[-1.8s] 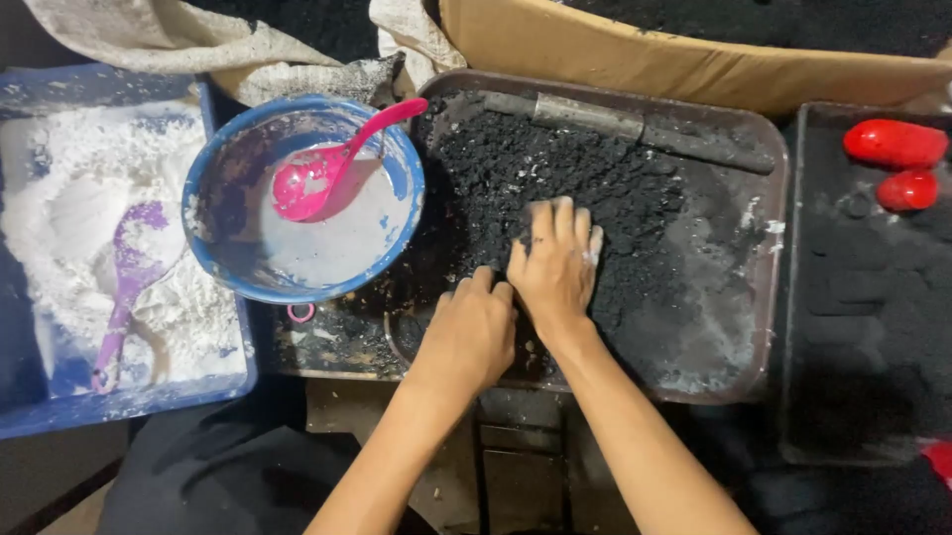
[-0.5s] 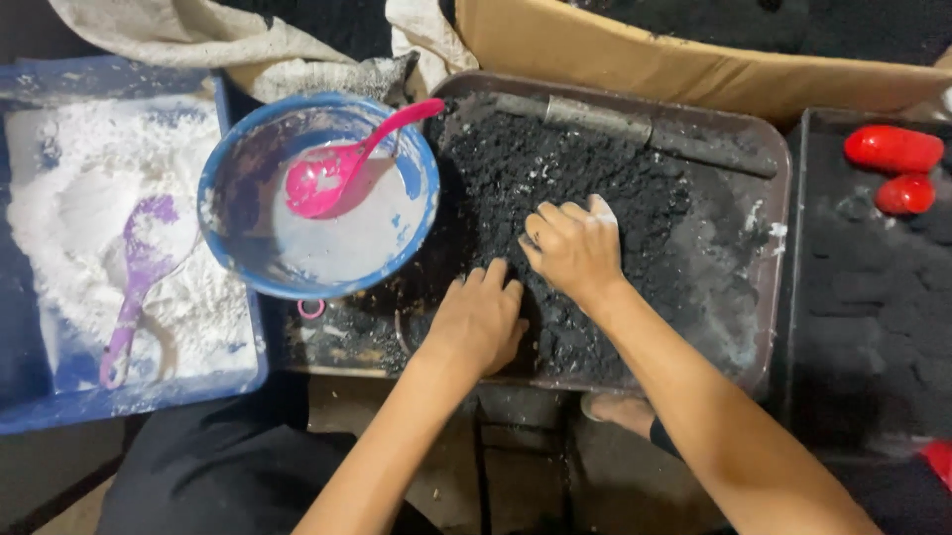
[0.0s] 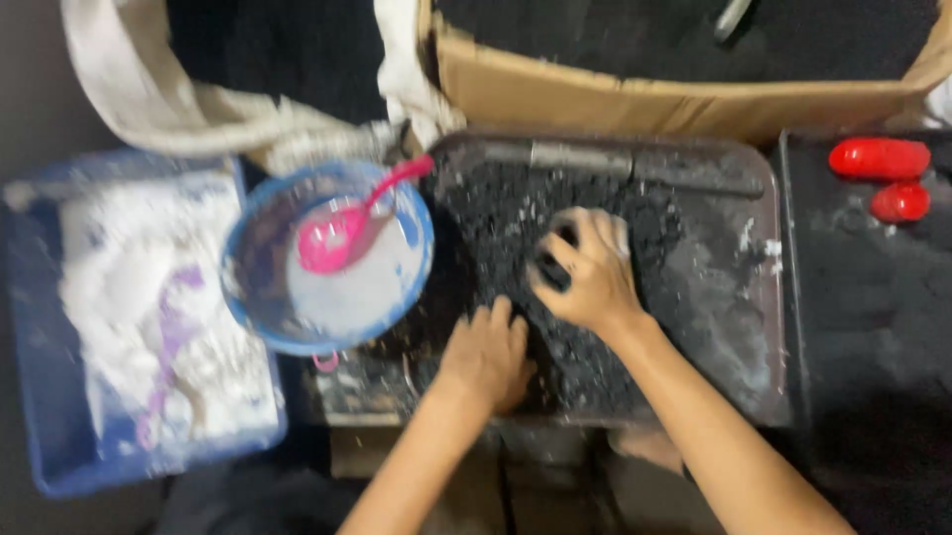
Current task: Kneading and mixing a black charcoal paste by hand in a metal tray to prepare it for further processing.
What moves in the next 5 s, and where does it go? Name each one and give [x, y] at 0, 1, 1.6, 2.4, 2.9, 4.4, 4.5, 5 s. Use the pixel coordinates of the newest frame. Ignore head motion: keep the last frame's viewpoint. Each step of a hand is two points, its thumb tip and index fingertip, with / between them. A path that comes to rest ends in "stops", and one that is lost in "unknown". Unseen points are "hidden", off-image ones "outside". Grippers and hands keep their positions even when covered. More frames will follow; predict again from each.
black charcoal paste: [558, 245] [569, 259] [569, 263] [565, 259] [569, 265] [558, 275] [569, 277] [566, 270]
left hand: [534, 369]/[518, 324] [525, 376]/[516, 343] [514, 374]/[526, 344] [487, 390]/[506, 335] [490, 380]/[513, 340] [504, 358]/[496, 316] [508, 367]/[495, 313] [519, 389]/[492, 302]
right hand: [529, 271]/[547, 249] [545, 302]/[547, 270] [534, 239]/[535, 225] [512, 280]/[503, 271] [525, 275]/[525, 244] [600, 298]/[602, 258] [669, 343]/[720, 302] [570, 327]/[665, 274]

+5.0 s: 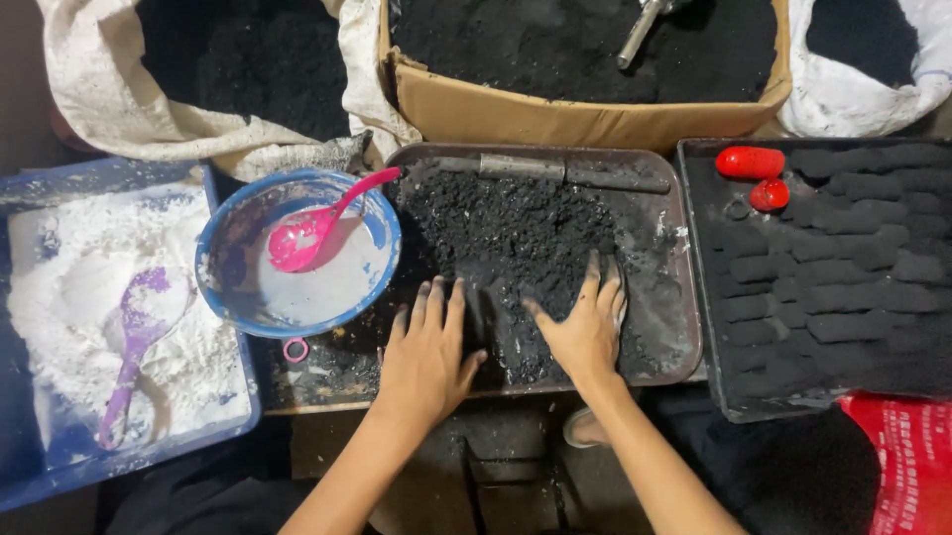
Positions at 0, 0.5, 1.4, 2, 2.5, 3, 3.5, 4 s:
left hand: [485, 355]/[457, 282] [478, 346]/[461, 300] [475, 350]/[483, 319] [443, 379]/[462, 345] [447, 382]/[463, 343] [451, 389]/[464, 341] [459, 390]/[457, 352] [478, 419]/[460, 362]
right hand: [524, 304]/[597, 253] [550, 281]/[564, 264] [517, 336]/[525, 317] [466, 273]/[458, 255] [463, 288]/[472, 245] [521, 343]/[561, 258] [525, 323]/[541, 317] [503, 290]/[529, 275]

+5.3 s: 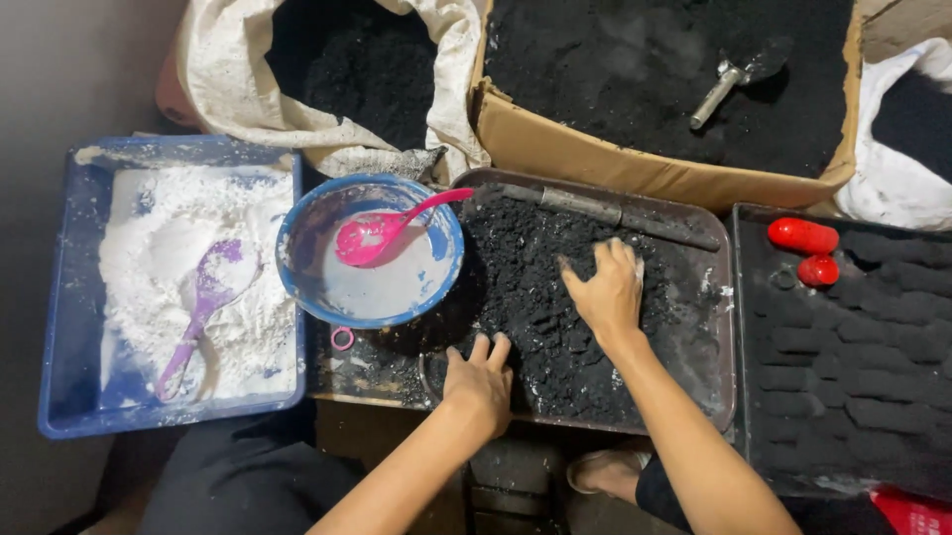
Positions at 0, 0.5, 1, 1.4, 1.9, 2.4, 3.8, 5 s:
left hand: [504, 414]/[500, 371] [509, 400]/[502, 365] [500, 392]/[502, 363] [500, 391]/[500, 364] [505, 381]/[503, 362] [496, 391]/[498, 364] [512, 345]/[525, 316] [520, 341]/[543, 327]
right hand: [565, 270]/[592, 257] [549, 311]/[568, 302] [554, 267]/[569, 266] [563, 293]/[580, 262] [548, 303]/[561, 289] [554, 292]/[569, 314] [570, 312]/[604, 270] [624, 308]/[669, 283]

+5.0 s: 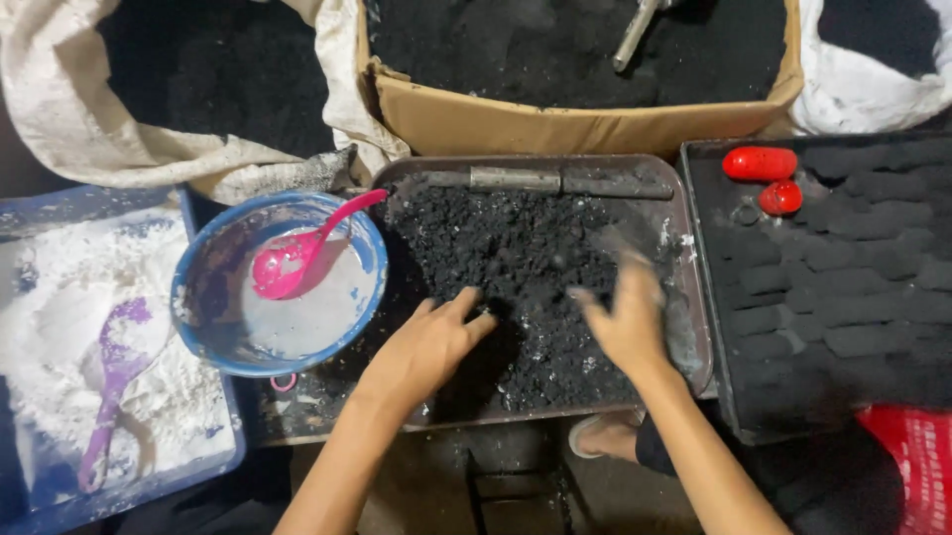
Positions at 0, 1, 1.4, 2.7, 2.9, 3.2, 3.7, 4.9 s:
black charcoal paste: [509, 275] [498, 263] [491, 259] [500, 261] [501, 263] [504, 254] stops
left hand: [462, 347]/[485, 326] [483, 336]/[493, 316] [484, 349]/[494, 334] [466, 349]/[479, 317] [462, 341]/[478, 312] [454, 360]/[472, 319] [452, 384]/[462, 329] [457, 391]/[458, 334]
right hand: [570, 287]/[614, 249] [526, 292]/[546, 267] [540, 298]/[537, 270] [493, 264]/[509, 249] [489, 261]/[503, 242] [488, 306]/[493, 283] [456, 297]/[455, 296] [446, 303]/[446, 297]

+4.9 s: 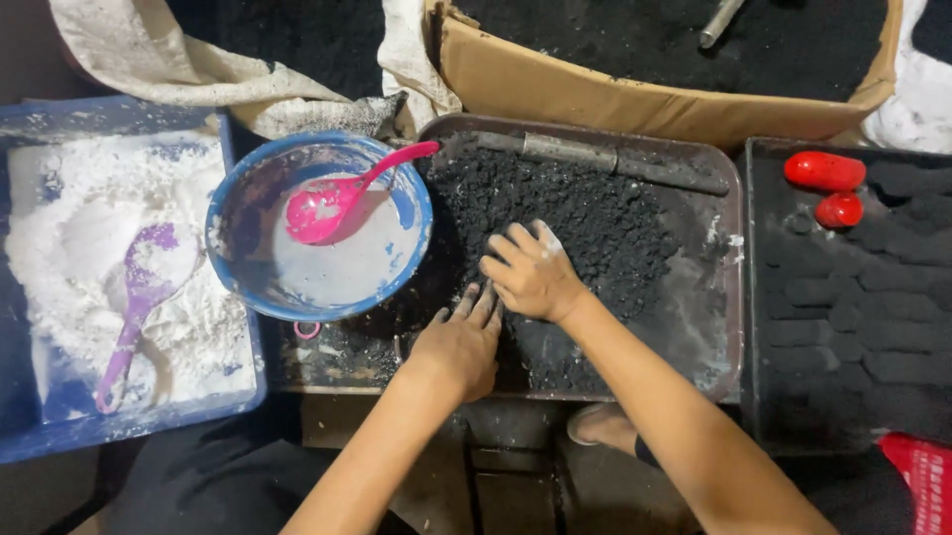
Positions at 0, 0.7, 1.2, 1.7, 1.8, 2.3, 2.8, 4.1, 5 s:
black charcoal paste: [550, 230] [550, 239] [551, 236] [542, 233] [547, 234] [558, 244] [551, 246] stops
right hand: [488, 273]/[487, 267] [546, 291]/[532, 295] [551, 267]/[543, 267] [509, 309]/[515, 296] [508, 308]/[516, 295] [521, 314]/[526, 285] [553, 376]/[551, 345] [574, 358]/[570, 325] [558, 367]/[549, 329]

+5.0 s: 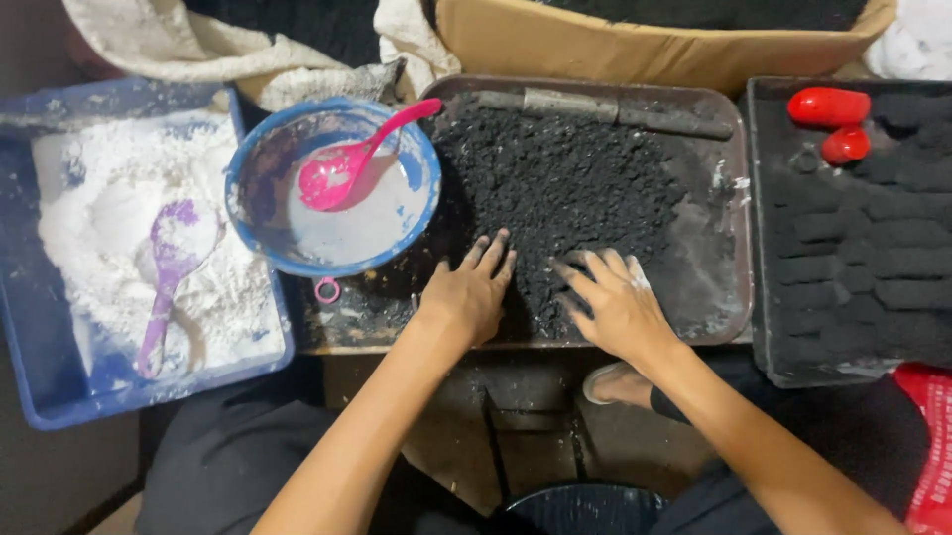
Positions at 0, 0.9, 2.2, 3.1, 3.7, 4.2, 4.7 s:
left hand: [497, 311]/[510, 256] [499, 304]/[509, 256] [502, 311]/[515, 263] [515, 331]/[512, 261] [510, 327]/[511, 261] stops
right hand: [572, 311]/[560, 275] [549, 281]/[545, 263] [531, 239]/[551, 239] [529, 212]/[541, 182] [521, 167]/[554, 124] [564, 218]/[568, 191] [549, 211]/[550, 201]

